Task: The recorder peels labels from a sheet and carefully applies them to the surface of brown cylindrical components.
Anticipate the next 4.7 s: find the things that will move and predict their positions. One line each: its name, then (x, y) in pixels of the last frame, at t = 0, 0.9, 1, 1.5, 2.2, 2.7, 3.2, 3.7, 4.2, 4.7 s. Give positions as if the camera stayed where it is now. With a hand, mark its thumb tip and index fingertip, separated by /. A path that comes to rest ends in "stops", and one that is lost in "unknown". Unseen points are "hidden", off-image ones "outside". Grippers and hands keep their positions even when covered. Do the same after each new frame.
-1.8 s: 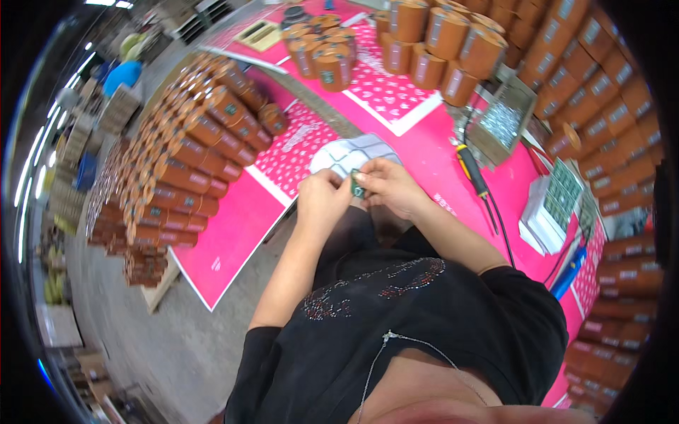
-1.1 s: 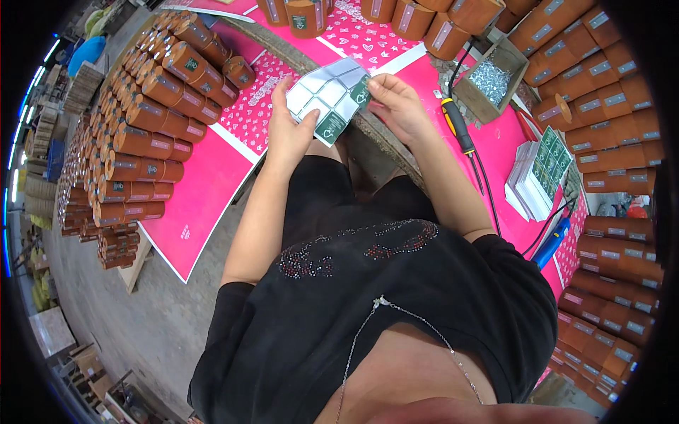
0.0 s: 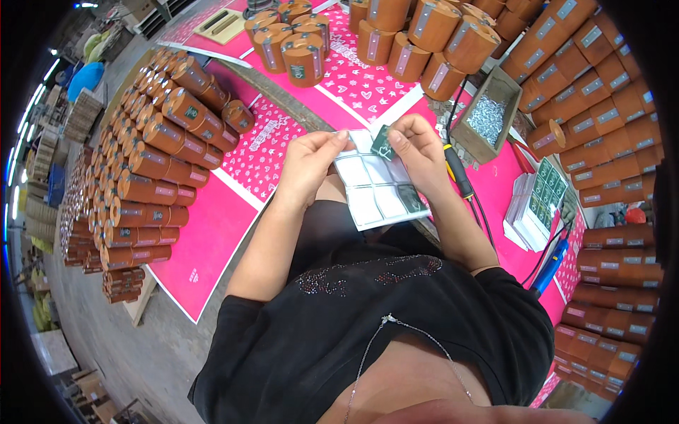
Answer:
white label backing sheet: (378, 182) (342, 26) (334, 19) (342, 20) (320, 228) (322, 244) (326, 248) stops
green sticker label: (384, 143) (454, 152) (456, 152) (463, 151) (384, 209) (372, 235) stops
green sticker label: (411, 198) (347, 39) (311, 29) (343, 32) (334, 251) (334, 257) (339, 258) stops
brown cylinder with metal strips: (389, 11) (389, 11) (389, 11) (392, 6) (367, 212) (363, 231) stops
left hand: (340, 134)/(351, 146) outside outside (372, 7)/outside (349, 191)/(351, 180) (350, 201)/(358, 204) (357, 232)/(361, 207) (361, 239)/(363, 207) stops
right hand: (393, 134)/(395, 132) (473, 141)/(474, 144) (475, 143)/(476, 147) (480, 140)/(482, 143) (394, 196)/(398, 194) (372, 230)/(378, 224) stops

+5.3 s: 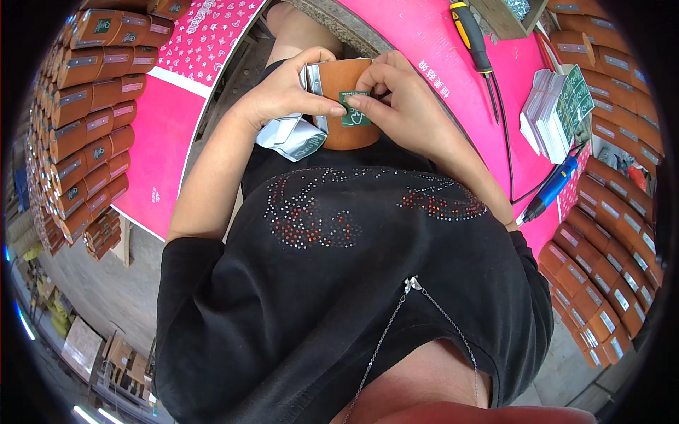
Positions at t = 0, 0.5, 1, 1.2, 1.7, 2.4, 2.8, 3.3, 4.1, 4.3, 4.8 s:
white label backing sheet: (291, 136) (292, 136) (293, 135) (291, 134) (287, 150) (221, 88) (227, 99) (244, 92) (244, 89) (250, 87) (256, 43)
green sticker label: (355, 109) (354, 108) (349, 105) (344, 102) (342, 116) outside hidden hidden hidden hidden hidden
green sticker label: (309, 146) (311, 146) (313, 141) (311, 140) (306, 155) (248, 84) (253, 91) (272, 91) (279, 90) (284, 96) (303, 63)
brown cylinder with metal strips: (346, 105) (346, 105) (345, 104) (340, 103) (336, 115) outside hidden hidden hidden hidden hidden
left hand: (341, 112)/(337, 71) (342, 112)/(342, 70) (344, 101)/(338, 74) (339, 79)/(334, 77) (332, 86)/(329, 87) (168, 24)/(189, 12) (166, 59)/(196, 51) (236, 80)/(235, 72) (222, 78)/(227, 67) (241, 84)/(244, 72) (232, 41)/(236, 29)
right hand: (354, 102)/(365, 94) (354, 105)/(367, 87) (346, 108)/(377, 48) (346, 123)/(366, 55) (331, 141)/(357, 55) unknown

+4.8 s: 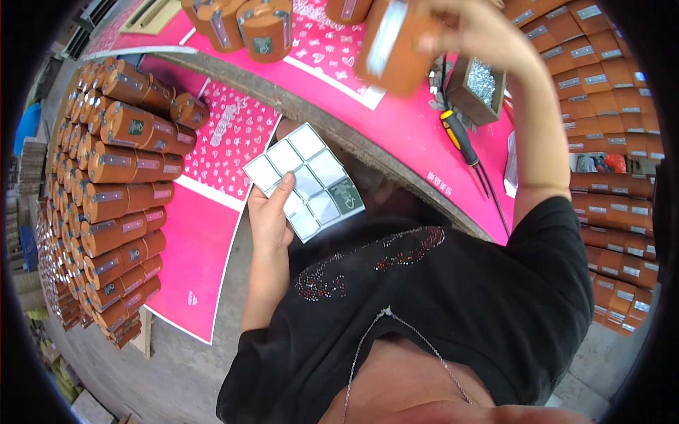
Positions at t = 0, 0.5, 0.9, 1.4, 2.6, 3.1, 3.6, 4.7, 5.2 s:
white label backing sheet: (304, 181) (330, 147) (344, 137) (328, 138) (368, 198) (334, 192) (326, 136) (325, 121) (301, 130)
green sticker label: (345, 196) (389, 172) (405, 159) (386, 151) (376, 167) (382, 167) (371, 145) (384, 168) (401, 140)
brown cylinder with metal strips: (399, 45) (396, 95) (430, 100) stops
left hand: (286, 180)/(284, 166) (329, 141)/(326, 122) (340, 141)/(337, 124) (364, 164)/(356, 143) (360, 189)/(363, 179) (322, 146)/(314, 117) (354, 166)/(348, 147) (362, 178)/(359, 162) (307, 174)/(305, 164)
right hand: (411, 48)/(406, 24) (400, 78)/(397, 63) (402, 65)/(392, 54) (381, 135)/(384, 112) (392, 171)/(394, 149) (391, 194)/(379, 165) (386, 154)/(376, 137) (390, 178)/(386, 170) (417, 146)/(408, 143)

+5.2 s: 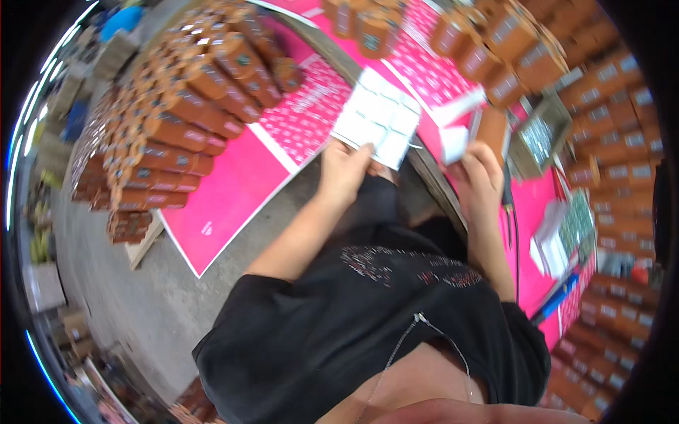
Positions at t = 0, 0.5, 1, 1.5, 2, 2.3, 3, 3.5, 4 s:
white label backing sheet: (377, 118) (338, 181) (387, 208) (395, 209) (343, 155) (315, 170) (187, 175) (55, 196) (172, 47)
green sticker label: (454, 143) (455, 125) (452, 130) (457, 134) (473, 119) (455, 104) (446, 89) (450, 80) (470, 94)
left hand: (368, 145)/(370, 136) (321, 167)/(319, 169) (373, 218)/(379, 213) (375, 221)/(397, 219) (341, 157)/(341, 152) (309, 165)/(307, 147) (277, 153)/(297, 165) (74, 134)/(50, 149) (156, 23)/(138, 20)
right hand: (465, 153)/(459, 148) (470, 140)/(459, 135) (466, 142)/(457, 138) (471, 143)/(465, 142) (476, 115)/(467, 114) (459, 100)/(451, 99) (449, 87)/(443, 88) (456, 87)/(452, 86) (475, 93)/(468, 95)

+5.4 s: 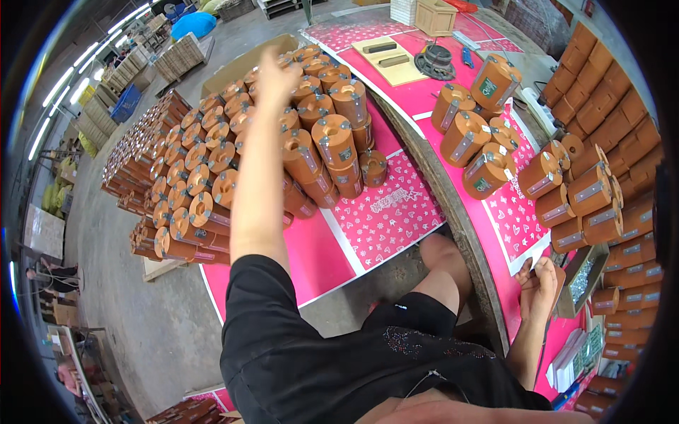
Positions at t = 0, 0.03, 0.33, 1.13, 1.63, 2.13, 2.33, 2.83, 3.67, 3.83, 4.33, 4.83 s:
green sticker label: (532, 261) (536, 264) (538, 245) (529, 316) (527, 332) (557, 287) (546, 282) (543, 284) (543, 283) (541, 283) (541, 280) (531, 298)
brown cylinder with metal strips: (556, 281) (556, 281) (556, 281) (556, 281) (556, 281) (556, 281) (545, 288) (545, 288) (543, 287) (542, 287) (541, 284) (544, 290)
left hand: (285, 66)/(260, 53) (313, 70)/(295, 56) (494, 265)/(495, 260) (537, 296)/(539, 281) (555, 293)/(555, 299) (543, 249)/(540, 240) (544, 262)/(542, 253) (548, 286)/(548, 259) (547, 291)/(549, 261) (546, 288)/(548, 262) (544, 256)/(543, 255) (544, 293)/(551, 271)
right hand: (541, 263)/(538, 262) (541, 264)/(537, 263) (543, 259)/(542, 258) (529, 332)/(536, 332) (531, 329)/(544, 324) (565, 287)/(565, 288) (555, 277)/(555, 279) (552, 278)/(552, 281) (552, 274)/(566, 272) (550, 271)/(567, 268) (542, 292)/(561, 274) (549, 310)/(570, 290)

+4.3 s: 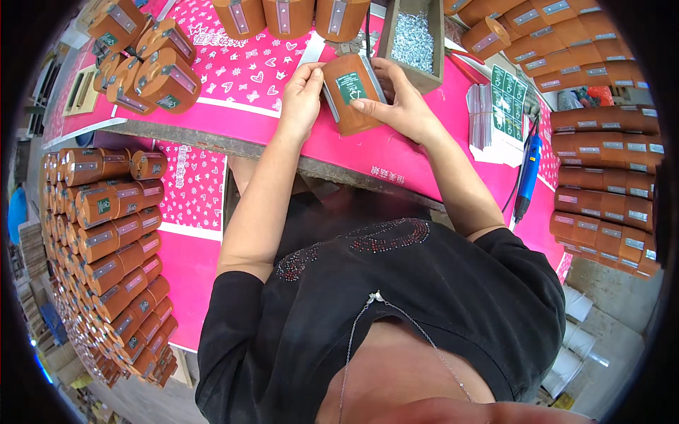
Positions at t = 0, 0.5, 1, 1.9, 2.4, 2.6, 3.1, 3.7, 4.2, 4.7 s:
green sticker label: (108, 40) (108, 40) (108, 40) (113, 40) (117, 34) (118, 36) (119, 29) stops
green sticker label: (351, 88) (334, 128) (77, 83) hidden hidden hidden (91, 69) stops
brown cylinder with metal strips: (115, 23) (115, 23) (115, 23) (121, 21) (129, 16) (129, 17) (128, 10) stops
brown cylinder with metal strips: (353, 93) (338, 108) (71, 69) (94, 59) stops
brown cylinder with metal strips: (240, 16) (240, 16) (240, 16) (240, 16) (240, 16) (240, 16) (245, 7) (322, 92) (329, 123) (326, 124)
left hand: (323, 67)/(329, 64) (341, 110)/(323, 81) (79, 62)/(65, 67) (117, 21)/(109, 11) (125, 8)/(117, 6) outside (262, 16)/outside (314, 117)/(299, 80) (327, 113)/(325, 86) (322, 111)/(317, 86)
right hand: (355, 104)/(374, 61) (384, 115)/(394, 69) (397, 107)/(403, 78) (406, 104)/(408, 86) (408, 105)/(409, 92) (408, 106)/(407, 96) (420, 110)/(419, 102) (452, 120)/(452, 112) (532, 125)/(532, 120) (513, 85)/(515, 74)

